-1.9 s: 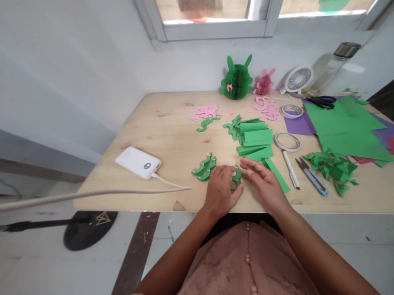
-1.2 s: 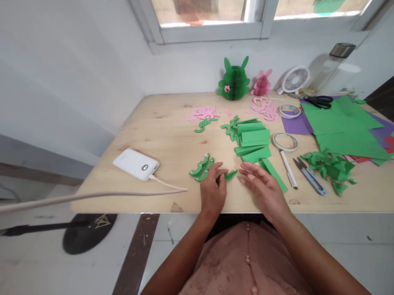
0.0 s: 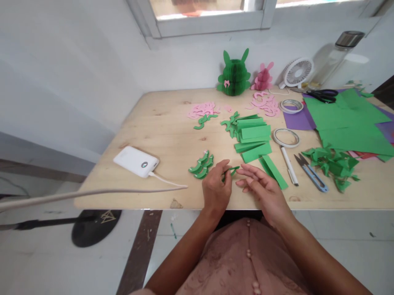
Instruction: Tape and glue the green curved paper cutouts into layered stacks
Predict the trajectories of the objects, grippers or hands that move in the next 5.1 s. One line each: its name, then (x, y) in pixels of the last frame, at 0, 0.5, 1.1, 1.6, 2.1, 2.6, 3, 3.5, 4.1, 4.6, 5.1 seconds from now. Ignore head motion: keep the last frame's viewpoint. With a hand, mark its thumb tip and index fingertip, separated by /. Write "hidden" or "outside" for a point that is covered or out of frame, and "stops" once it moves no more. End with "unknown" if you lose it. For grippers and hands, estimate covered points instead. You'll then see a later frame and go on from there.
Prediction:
green curved paper cutout: (231, 171) (239, 173) (243, 179) (243, 180) (246, 175) (246, 176) (245, 177) (244, 179) (243, 181) (243, 182) (241, 185)
left hand: (227, 173)/(229, 162) (233, 175)/(238, 167) (237, 181)/(246, 172) (237, 181)/(246, 173) (236, 182)/(246, 173) (237, 182)/(246, 175) (239, 181)/(246, 174) (243, 186)/(249, 177) (241, 182)/(245, 176) (244, 181)/(243, 176) (244, 178)/(242, 180)
right hand: (245, 176)/(241, 166) (249, 171)/(247, 165) (245, 170)/(242, 171) (244, 172)/(242, 169) (250, 168)/(243, 169) (248, 171)/(243, 169) (246, 173)/(243, 168) stops

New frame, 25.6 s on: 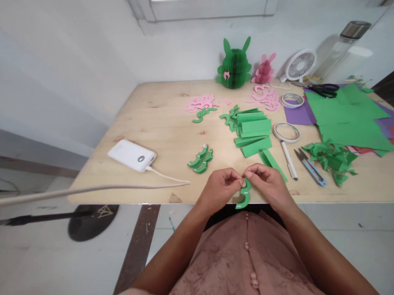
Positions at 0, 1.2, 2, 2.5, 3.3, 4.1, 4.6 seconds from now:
green curved paper cutout: (244, 193) (245, 187) (250, 183) (250, 181) (241, 173) stops
left hand: (244, 182)/(243, 186) (244, 184)/(244, 189) (249, 183)/(247, 181) (245, 182)/(247, 185) (229, 174)/(231, 169) (238, 184)/(240, 176) (233, 182)/(237, 173)
right hand: (245, 173)/(245, 178) (247, 168)/(248, 175) (249, 166)/(245, 171) (253, 165)/(249, 165) (245, 168)/(243, 162) (253, 185)/(249, 175) (251, 188)/(244, 174)

